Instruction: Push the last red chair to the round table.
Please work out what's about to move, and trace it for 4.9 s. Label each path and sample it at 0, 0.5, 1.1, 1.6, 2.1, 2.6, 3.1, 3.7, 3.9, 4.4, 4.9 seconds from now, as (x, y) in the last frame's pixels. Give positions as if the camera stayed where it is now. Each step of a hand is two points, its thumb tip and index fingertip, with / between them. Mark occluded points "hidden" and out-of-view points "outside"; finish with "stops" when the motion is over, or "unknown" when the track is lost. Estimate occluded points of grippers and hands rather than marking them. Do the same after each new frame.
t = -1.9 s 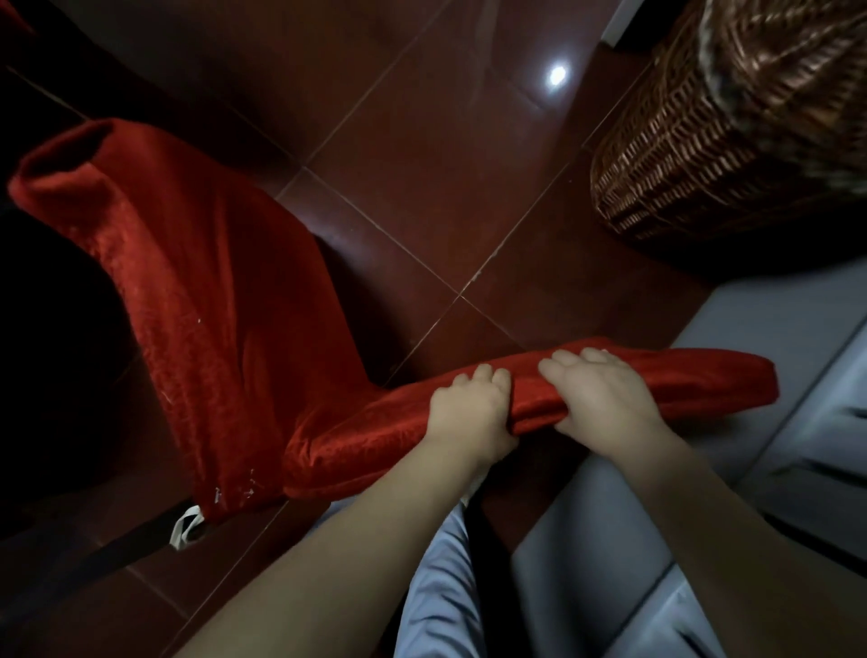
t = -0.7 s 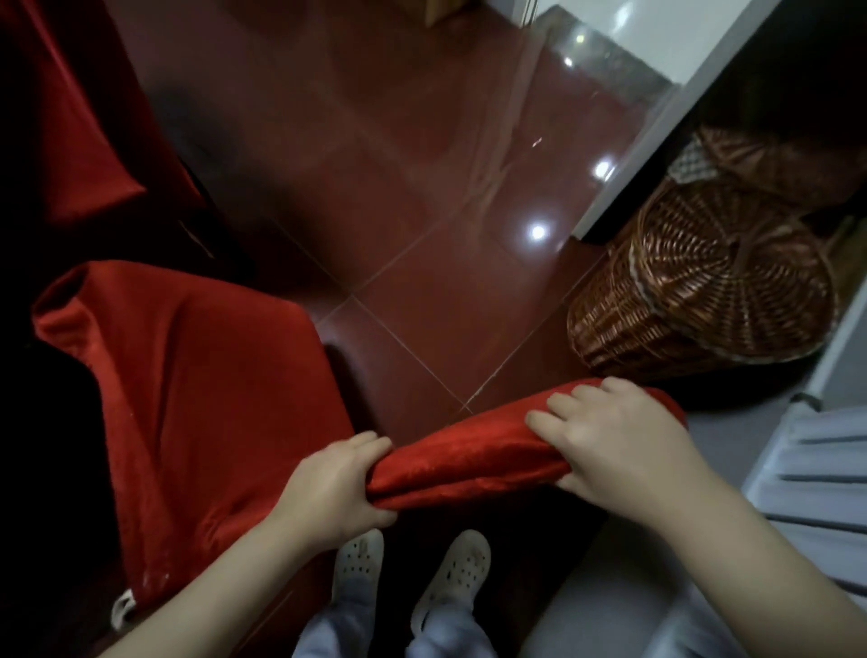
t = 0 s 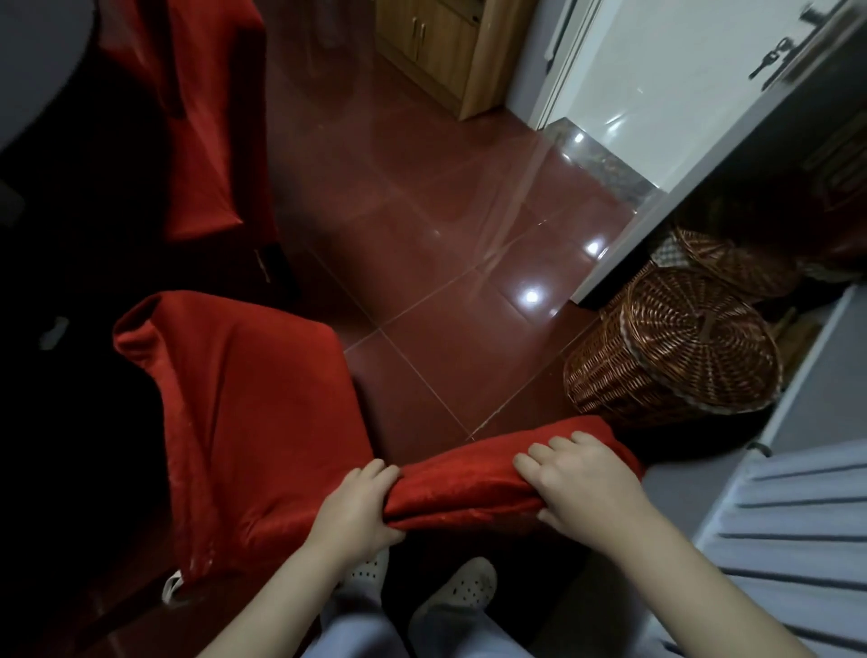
red fabric-covered chair: (312, 482) (299, 498) (247, 544) outside outside outside outside outside outside outside outside
left hand: (403, 532)/(407, 478) (457, 503)/(446, 463) (389, 570)/(377, 519) outside/(353, 539) outside outside outside outside outside outside outside
right hand: (558, 555)/(543, 492) (500, 565)/(488, 502) (536, 533)/(478, 444) (422, 592)/(372, 524) outside/(259, 591) outside/(195, 602) outside outside outside outside outside

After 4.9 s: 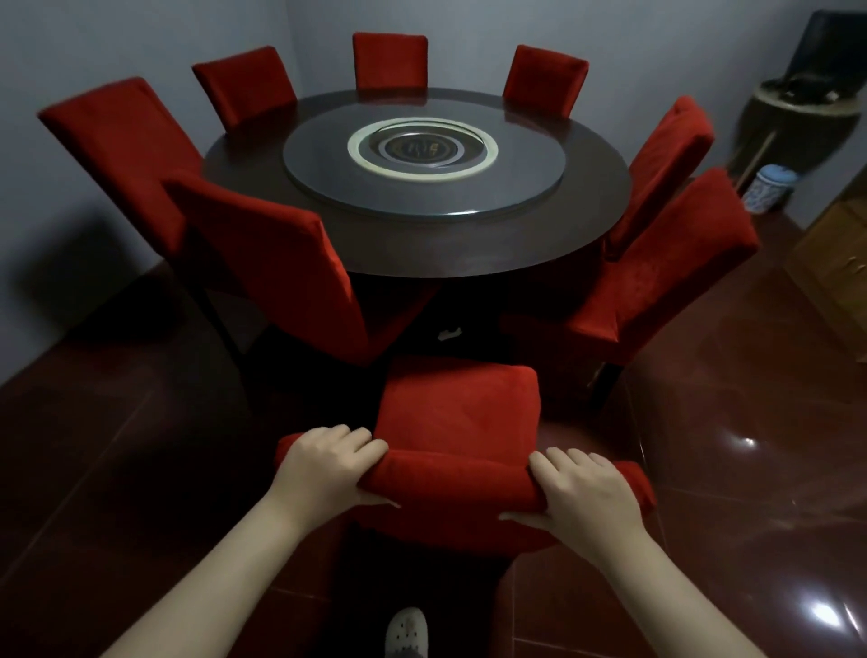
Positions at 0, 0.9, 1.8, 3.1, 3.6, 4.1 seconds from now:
red fabric-covered chair: (454, 475) (487, 277) (491, 228) (481, 236) (487, 247) (483, 263)
left hand: (403, 498)/(371, 458) (457, 232)/(427, 211) (466, 177)/(434, 166) (452, 198)/(418, 194) (457, 211)/(418, 211) (454, 236)/(414, 235)
right hand: (498, 512)/(544, 480) (522, 236)/(559, 216) (518, 181)/(554, 168) (511, 191)/(538, 186) (517, 196)/(532, 187) (518, 222)/(537, 208)

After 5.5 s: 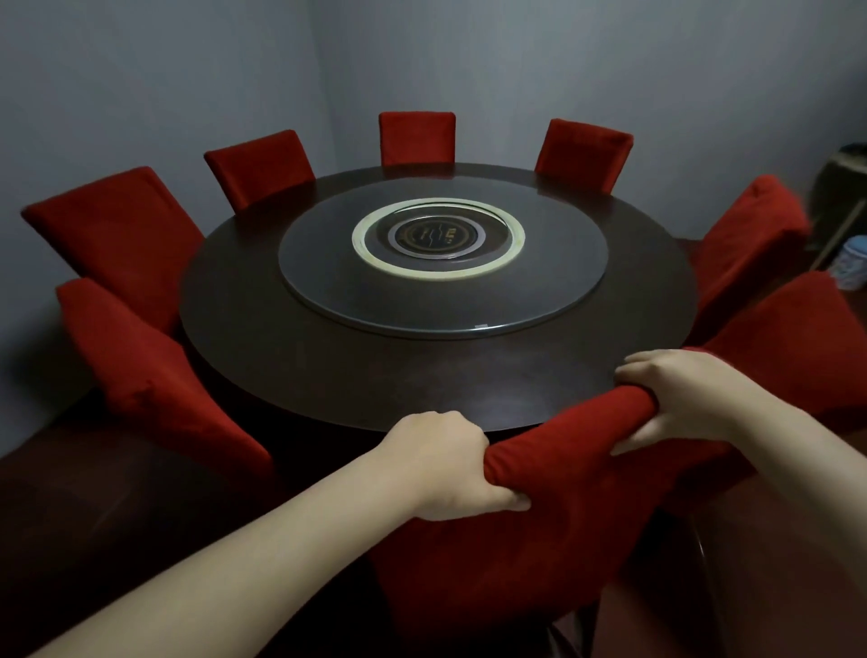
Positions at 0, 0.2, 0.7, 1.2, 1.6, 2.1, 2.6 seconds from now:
red fabric-covered chair: (542, 529) (562, 481) (595, 502) (616, 611) (642, 623) (658, 604) (660, 644)
left hand: (528, 500)/(454, 475) (554, 459)/(484, 443) (576, 471)/(507, 433) (553, 589)/(501, 572) (583, 608)/(519, 596) (597, 604)/(544, 593) outside/(567, 644)
right hand: (610, 455)/(619, 400) (620, 413)/(629, 368) (645, 428)/(651, 378) (658, 539)/(681, 471) (662, 543)/(704, 491) (670, 532)/(706, 483) (690, 588)/(722, 530)

